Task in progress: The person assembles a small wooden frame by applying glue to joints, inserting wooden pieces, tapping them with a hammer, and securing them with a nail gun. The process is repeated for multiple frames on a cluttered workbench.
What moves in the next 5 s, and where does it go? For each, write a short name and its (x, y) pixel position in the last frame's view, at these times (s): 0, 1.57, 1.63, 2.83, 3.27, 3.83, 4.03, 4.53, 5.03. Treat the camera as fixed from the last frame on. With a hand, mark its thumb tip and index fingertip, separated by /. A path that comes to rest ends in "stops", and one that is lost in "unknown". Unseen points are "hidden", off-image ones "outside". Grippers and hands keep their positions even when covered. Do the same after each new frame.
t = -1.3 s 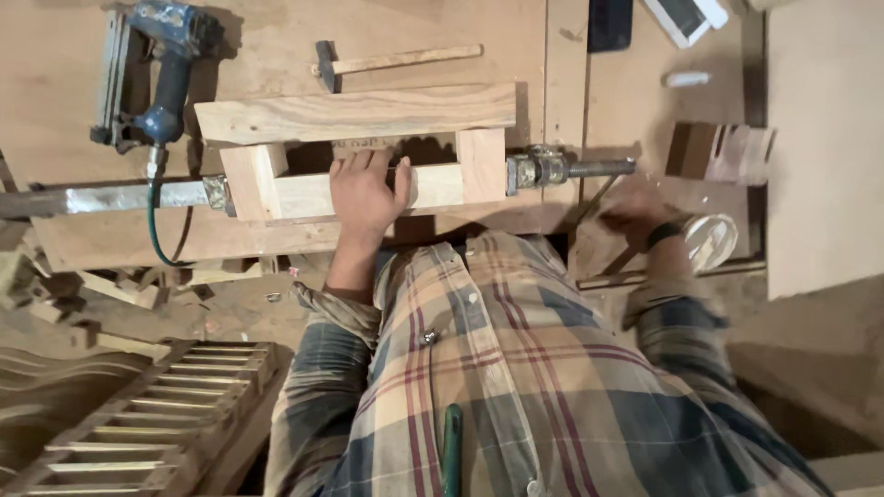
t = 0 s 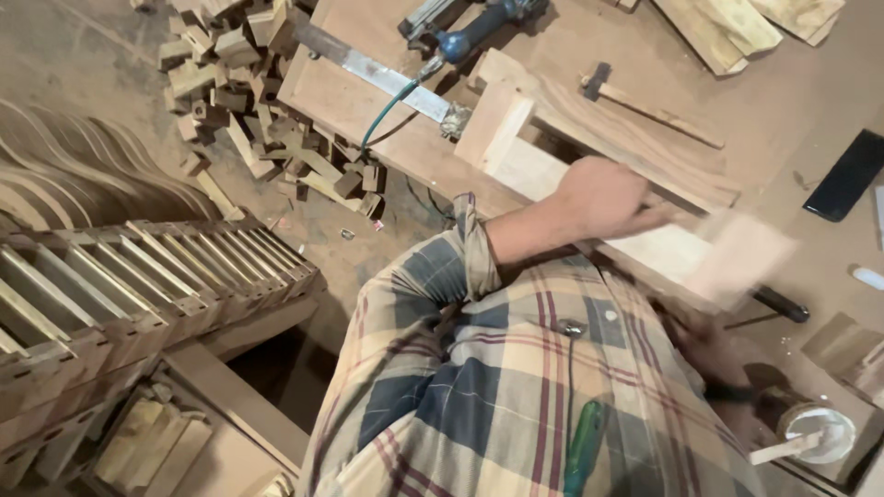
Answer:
assembled wooden frame: (615, 214) outside outside hidden hidden hidden hidden hidden hidden
wooden spacer board with pale strip: hidden (510, 171) (520, 169) (563, 119) stops
slotted wooden block: (843, 348) (843, 348) (843, 348) (863, 358) (852, 348) (525, 216) (522, 204) (508, 205) (516, 215)
slotted wooden block: (872, 373) hidden hidden outside outside (552, 236) (551, 224) (549, 234) (549, 234)
left hand: (674, 218)/(623, 211) outside outside (459, 124)/(449, 100) (437, 119)/(441, 126) (506, 271)/(504, 199) (513, 248)/(501, 183) (507, 246)/(499, 203) (501, 240)/(529, 186)
right hand: (662, 318)/(656, 305) (512, 218)/(557, 179) (524, 212)/(569, 173) (834, 358)/outside (833, 369)/outside (562, 239)/(537, 212) (572, 235)/(591, 216) (571, 373)/(580, 372) (742, 438)/(770, 447)

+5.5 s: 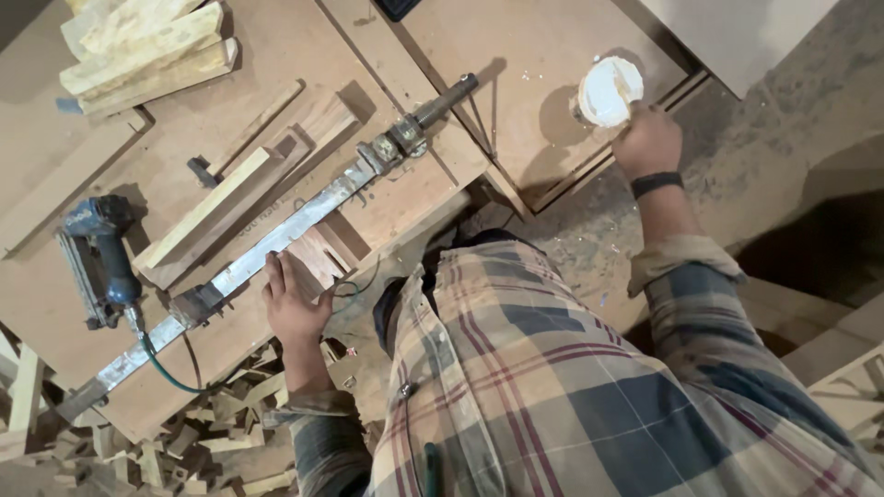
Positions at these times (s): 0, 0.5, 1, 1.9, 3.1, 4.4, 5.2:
wooden glue stick: (626, 97) (588, 137) (345, 310) (305, 316) (339, 309) (359, 288) (359, 269)
left hand: (332, 290)/(281, 252) (310, 280)/(272, 248) (299, 252)/(272, 220) (305, 246)/(282, 223) (304, 245)/(284, 215) (318, 243)/(290, 212) (341, 258)/(301, 206)
right hand: (623, 130)/(623, 114) (613, 170)/(598, 159) (389, 316)/(379, 301) (353, 338)/(343, 314) (386, 321)/(367, 301) (403, 314)/(395, 291) (394, 285)/(389, 265)

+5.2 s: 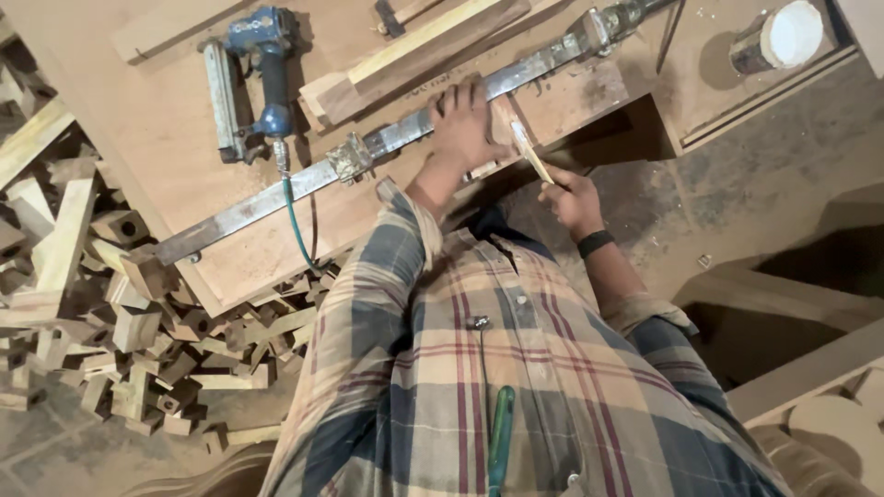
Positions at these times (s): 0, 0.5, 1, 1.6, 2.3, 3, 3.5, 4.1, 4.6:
wooden glue stick: (532, 155) (543, 169) (542, 170) (552, 187) (723, 137) (822, 39) (778, 84) (549, 172) (536, 170)
left hand: (500, 147)/(475, 81) (506, 163)/(477, 84) (509, 166)/(477, 85) (501, 161)/(475, 86) (512, 156)/(497, 111) (547, 211)/(548, 208) (522, 206)/(526, 202) (495, 160)/(493, 109) (497, 130)/(494, 109)
right hand: (548, 186)/(541, 167) (556, 194)/(548, 182) (554, 206)/(550, 191) (555, 211)/(553, 187) (701, 183)/(711, 161) (783, 81)/(787, 66) (742, 130)/(750, 106) (558, 214)/(560, 194) (553, 208)/(547, 184)

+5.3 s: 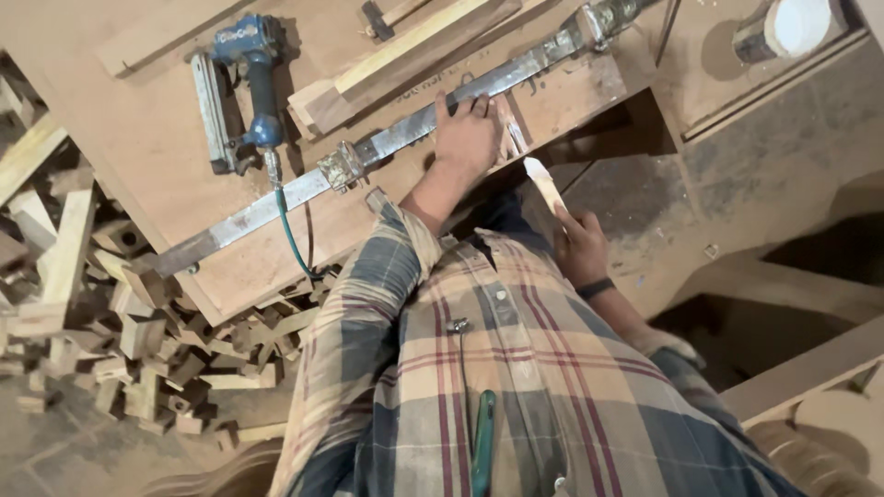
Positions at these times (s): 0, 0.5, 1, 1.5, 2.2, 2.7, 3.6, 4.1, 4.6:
wooden glue stick: (547, 192) (540, 168) (760, 88) hidden hidden (791, 32) stops
flat yellowish wooden slat: outside outside outside outside outside (411, 64) (582, 44) (537, 80) (526, 123)
left hand: (491, 127)/(489, 103) (488, 140)/(487, 104) (481, 165)/(475, 111) (502, 172)/(476, 119) (512, 235)/(505, 225) (448, 107)/(406, 66) (448, 193)/(449, 184) (462, 201)/(464, 184) (489, 162)/(453, 128)
right hand: (554, 218)/(552, 196) (554, 205)/(551, 181) (705, 137)/(732, 113) outside outside (479, 101)/(450, 84) (503, 128)/(499, 74) (481, 140)/(483, 93) (499, 168)/(484, 138)

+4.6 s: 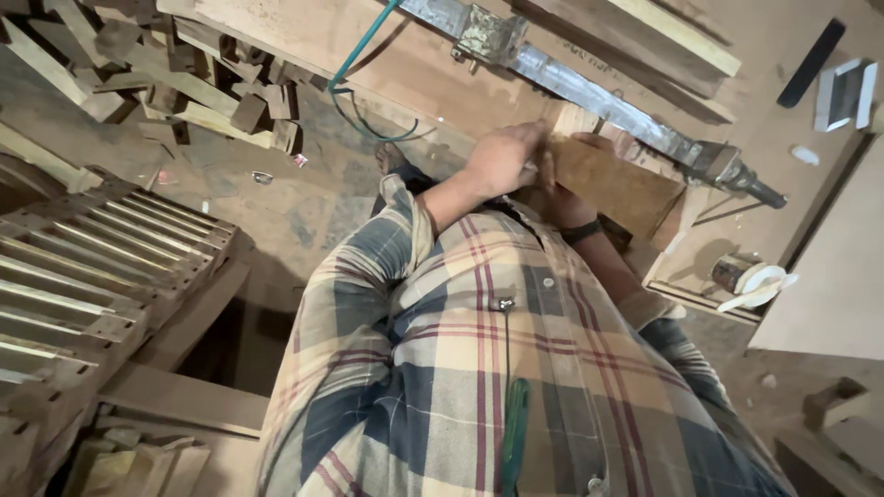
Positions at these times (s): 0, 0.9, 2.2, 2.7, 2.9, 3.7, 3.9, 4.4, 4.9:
slotted wooden block: (569, 124) (569, 124) (562, 156) (567, 161) (570, 158) (596, 162) (596, 162) (596, 162) hidden
slotted wooden block: (615, 141) (615, 141) (535, 214) (526, 209) (535, 214) (762, 228) (771, 199) (744, 175) (737, 187)
flat yellowish wooden slat: (615, 186) (625, 172) (633, 177) (634, 181) (632, 179) (651, 183) stops
left hand: (536, 175)/(546, 121) (527, 172)/(559, 108) (545, 188)/(572, 124) (551, 187)/(586, 131) (553, 184)/(587, 126) (513, 155)/(519, 155) (513, 169)/(535, 168) (544, 178)/(571, 173) (615, 224)/(648, 137)
right hand: (527, 183)/(546, 152) (627, 199)/(656, 168) (526, 238)/(559, 183) (505, 227)/(555, 185) (516, 238)/(572, 188) (722, 270)/(799, 227) (726, 253)/(798, 198) (700, 229)/(745, 158) (700, 241)/(740, 168)

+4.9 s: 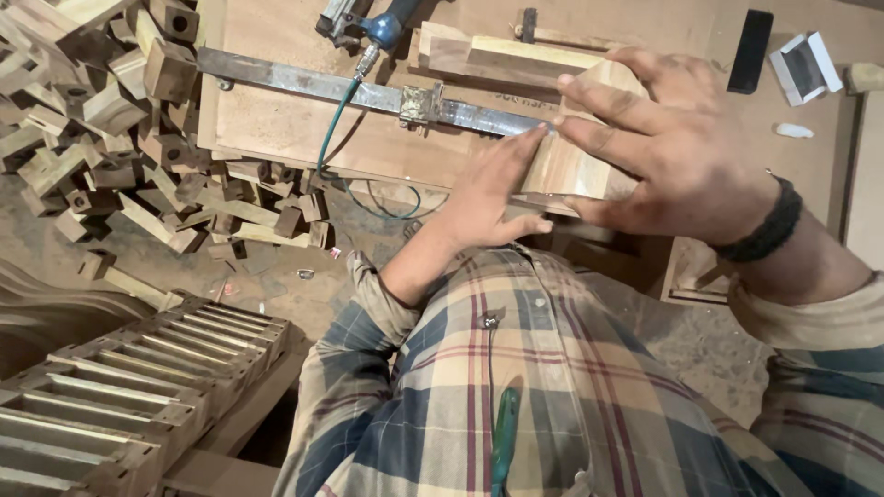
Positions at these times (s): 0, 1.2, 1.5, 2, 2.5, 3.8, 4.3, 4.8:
slotted wooden block: (587, 141) (623, 138) (614, 140) (598, 144) (600, 164) (629, 202) stops
flat yellowish wooden slat: (539, 166) (564, 165) (562, 167) (559, 169) (555, 172) (528, 202) stops
left hand: (543, 211)/(536, 131) (557, 199)/(557, 127) (555, 199)/(560, 143) (563, 200)/(565, 138) (560, 203)/(562, 135) (439, 194)/(418, 174) (436, 245)/(433, 241) (451, 262)/(458, 260)
right hand: (589, 196)/(570, 123) (620, 145)/(600, 47) (537, 136)/(507, 60) (530, 189)/(501, 101) (567, 191)/(581, 92) (616, 222)/(634, 206) (641, 106)/(646, 96) (737, 98)/(752, 85)

